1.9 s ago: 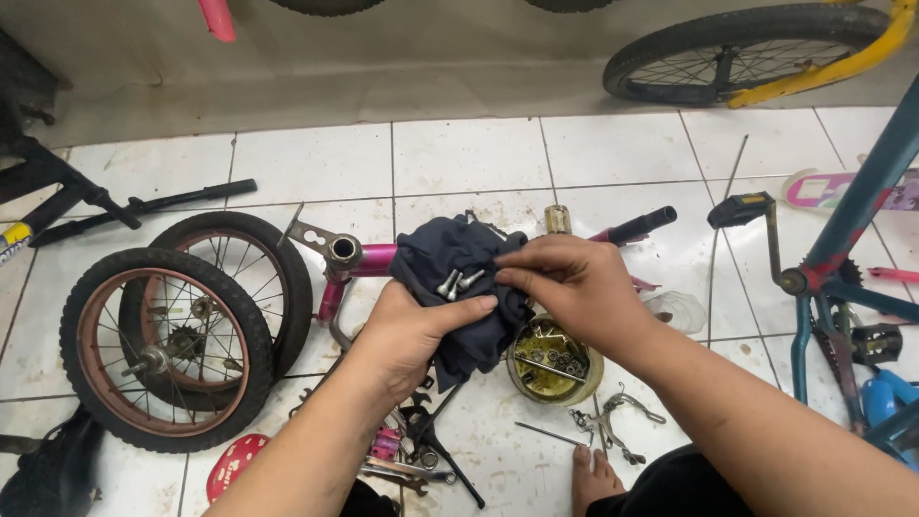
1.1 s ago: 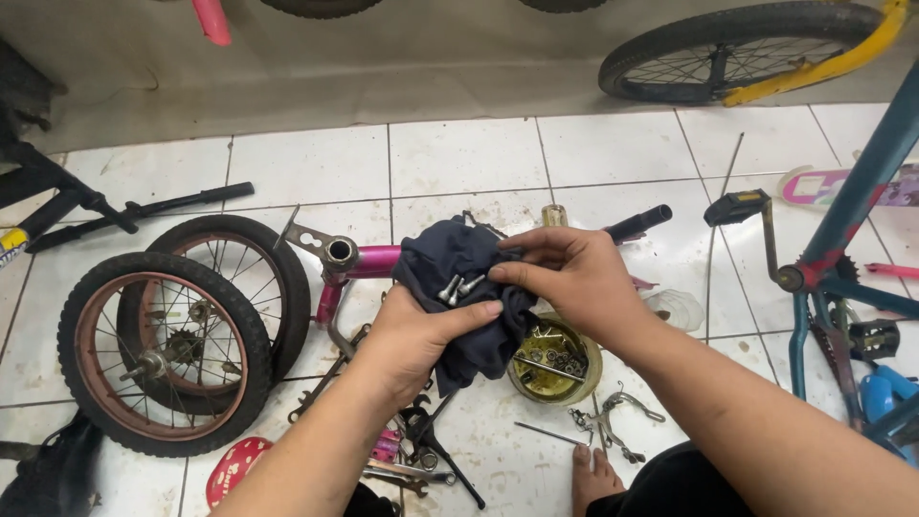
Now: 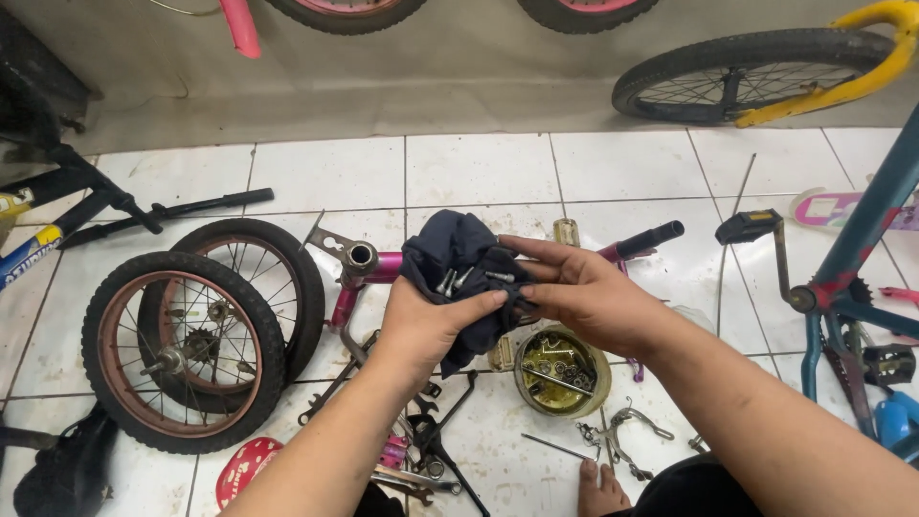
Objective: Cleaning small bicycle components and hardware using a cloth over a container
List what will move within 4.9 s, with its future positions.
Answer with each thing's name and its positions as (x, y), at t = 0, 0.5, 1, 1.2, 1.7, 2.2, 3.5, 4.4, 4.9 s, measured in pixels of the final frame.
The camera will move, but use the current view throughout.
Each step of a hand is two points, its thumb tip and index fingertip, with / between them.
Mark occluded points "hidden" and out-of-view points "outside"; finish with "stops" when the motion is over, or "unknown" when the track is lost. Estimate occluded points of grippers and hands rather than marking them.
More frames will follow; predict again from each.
left hand: (509, 296)/(477, 258) (497, 283)/(473, 257) (482, 277)/(468, 258) (485, 273)/(465, 256) (487, 278)/(469, 262) (491, 283)/(472, 261) (479, 278)/(465, 272) (482, 282)/(467, 257) (493, 275)/(482, 246)
right hand: (526, 297)/(508, 239) (519, 307)/(506, 232) (534, 272)/(531, 213) (534, 269)/(535, 219) (511, 291)/(520, 231) (509, 281)/(517, 229) (517, 267)/(506, 266) (521, 282)/(517, 284) (517, 290)/(516, 273)

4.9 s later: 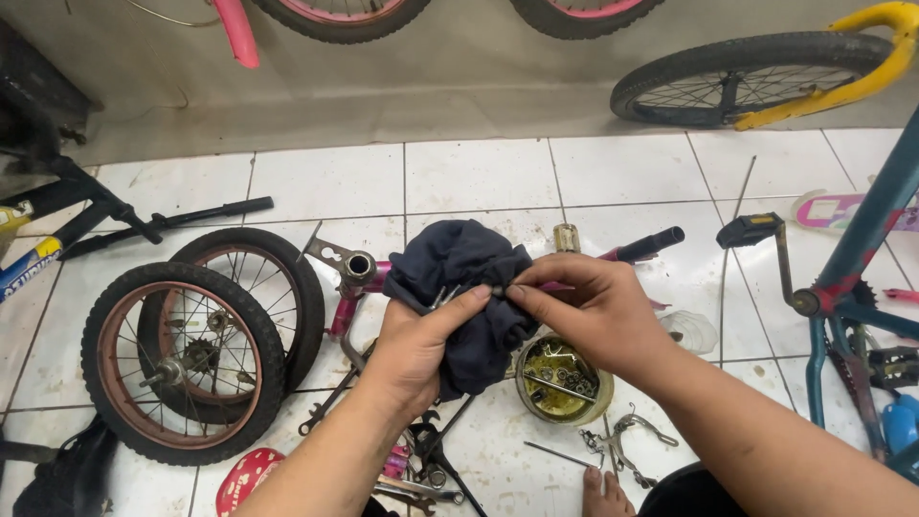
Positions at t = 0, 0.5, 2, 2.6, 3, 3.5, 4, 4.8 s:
dark navy cloth: (464, 294) (459, 288) (455, 291) (459, 295) (463, 287) (466, 317) (459, 292) (470, 306)
bunch of small silver bolts: (445, 296) (444, 298) (443, 307) (446, 311) (452, 315) (449, 305) (451, 313) (445, 298)
left hand: (490, 282)/(479, 254) (491, 282)/(480, 257) (491, 286)/(478, 269) (496, 287)/(486, 267) (498, 305)/(465, 272) (485, 309)/(474, 285) (502, 301)/(465, 254) (487, 301)/(471, 265)
right hand: (514, 297)/(514, 280) (518, 299)/(522, 272) (514, 301)/(518, 273) (514, 309)/(508, 274) (514, 305)/(516, 277) (516, 307)/(491, 302) (503, 307)/(501, 274) (528, 291)/(508, 258)

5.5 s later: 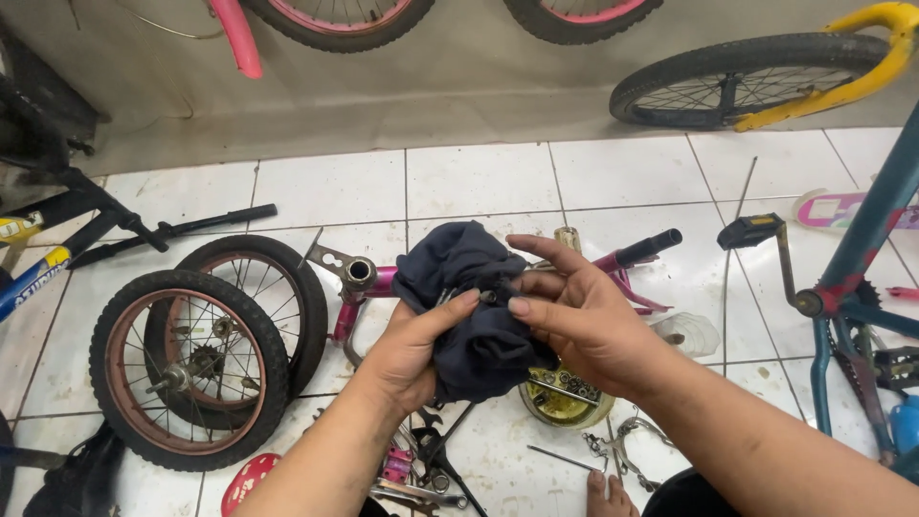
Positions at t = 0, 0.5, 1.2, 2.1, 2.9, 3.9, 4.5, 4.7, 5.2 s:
dark navy cloth: (471, 309) (473, 312) (458, 296) (465, 298) (469, 303) (470, 290) (461, 287) (471, 300) (471, 303)
left hand: (476, 297)/(469, 265) (473, 313)/(471, 278) (485, 292)/(473, 251) (491, 313)/(470, 272) (485, 310)/(467, 270) (497, 315)/(463, 264) (490, 316)/(462, 263) (491, 323)/(466, 268) (491, 334)/(465, 271)
right hand: (516, 304)/(508, 238) (526, 292)/(517, 246) (510, 306)/(497, 263) (506, 294)/(510, 231) (505, 310)/(496, 294) (497, 295)/(513, 284) (484, 311)/(490, 279) (485, 321)/(492, 293) (500, 315)/(499, 294)

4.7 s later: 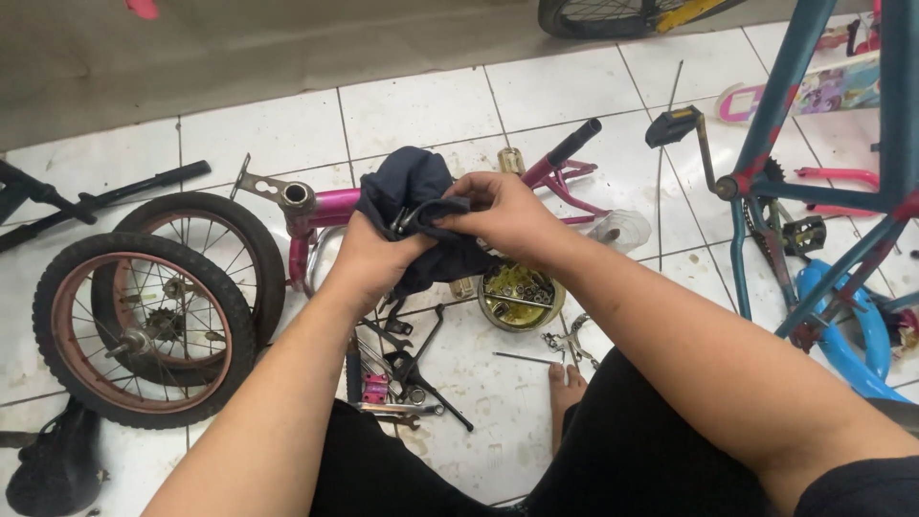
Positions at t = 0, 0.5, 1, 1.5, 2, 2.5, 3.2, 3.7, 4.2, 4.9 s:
dark navy cloth: (419, 213) (420, 214) (415, 208) (397, 202) (397, 202) (393, 201) (408, 208) (431, 217) (423, 224) (412, 213)
bunch of small silver bolts: (404, 220) (402, 215) (404, 211) (387, 208) (385, 206) (375, 202) (391, 209) (418, 223) (416, 227) (408, 229)
small silver bolt: hidden hidden hidden hidden (420, 203) (421, 201) (423, 198) (428, 187) (411, 183) hidden
left hand: (440, 231)/(412, 187) (440, 237)/(411, 187) (444, 230)/(416, 187) (428, 216)/(400, 190) (430, 219)/(404, 183) (413, 197)/(395, 174) (432, 212)/(411, 180) (454, 245)/(428, 194) (417, 185)/(417, 186) (388, 177)/(395, 189)
right hand: (434, 228)/(438, 203) (447, 221)/(446, 204) (443, 207)/(434, 191) (445, 208)/(424, 189) (434, 217)/(427, 186) (442, 214)/(427, 179) (439, 198)/(434, 179) (434, 174)/(439, 173) (435, 209)/(419, 184) (420, 225)/(408, 210)

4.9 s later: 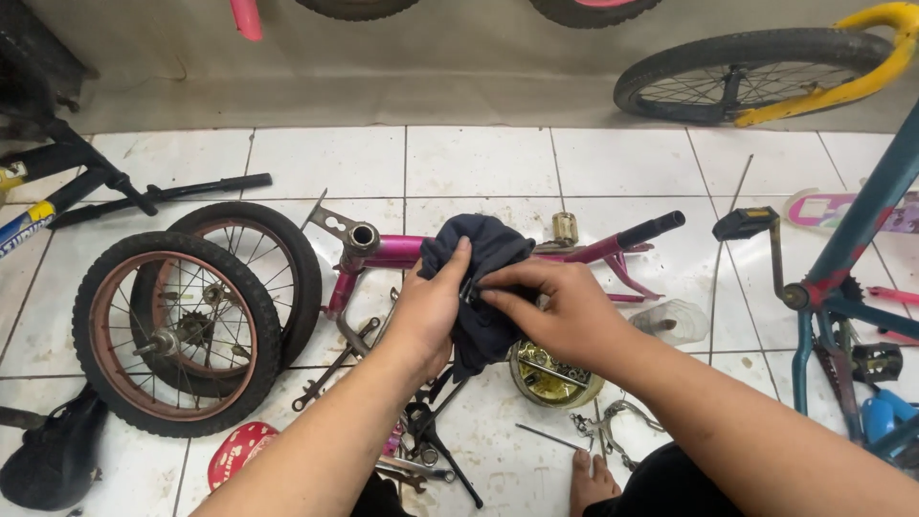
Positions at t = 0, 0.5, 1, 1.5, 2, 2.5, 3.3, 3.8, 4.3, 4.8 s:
bunch of small silver bolts: (470, 292) (464, 285) (457, 278) (451, 272) (447, 272) (456, 274) (459, 270) (453, 286) (460, 282) (461, 284)
left hand: (461, 237)/(461, 245) (451, 233)/(455, 243) (439, 233)/(458, 239) (431, 231)/(457, 237) (432, 231)/(442, 238) (441, 229)/(452, 232) (438, 228)/(451, 230) (446, 231)/(454, 234) stops
right hand: (490, 300)/(480, 281) (490, 302)/(475, 286) (480, 287)/(476, 274) (490, 288)/(482, 270) (492, 278)/(478, 269) (492, 286)/(479, 268) (498, 276)/(482, 256) (499, 297)/(482, 277) (516, 270)/(494, 232) (513, 276)/(499, 266)

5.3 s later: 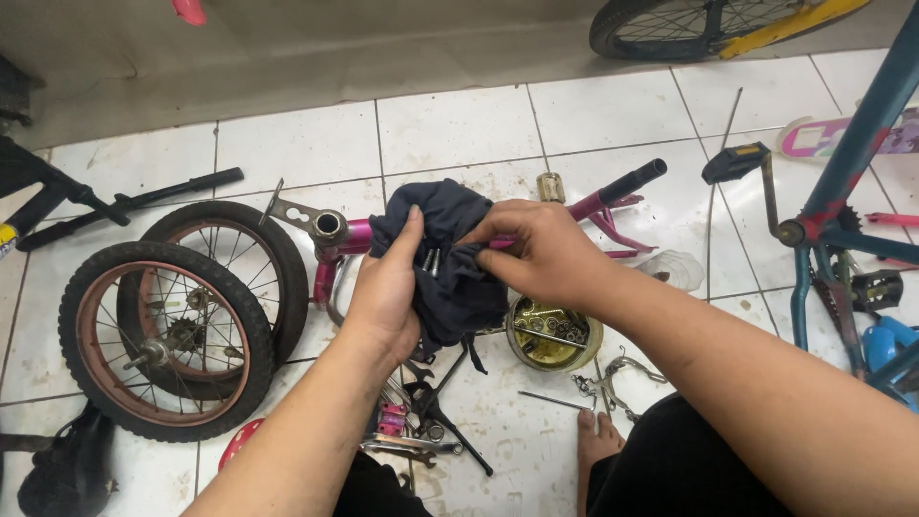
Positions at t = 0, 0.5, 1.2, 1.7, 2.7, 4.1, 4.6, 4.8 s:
small silver bolt: hidden hidden (415, 210) (412, 213) (417, 215) (427, 218) stops
left hand: (416, 208)/(426, 212) (418, 209)/(422, 216) (434, 216)/(426, 207) (483, 250)/(444, 208) (483, 270)/(460, 219) (487, 283)/(463, 221) (491, 293)/(459, 227) (494, 297)/(466, 229)
right hand: (483, 255)/(469, 241) (492, 268)/(469, 253) (481, 251)/(474, 228) (488, 222)/(483, 201) (494, 233)/(491, 212) (482, 240)/(484, 223) (483, 233)/(474, 202) (478, 234)/(481, 208)

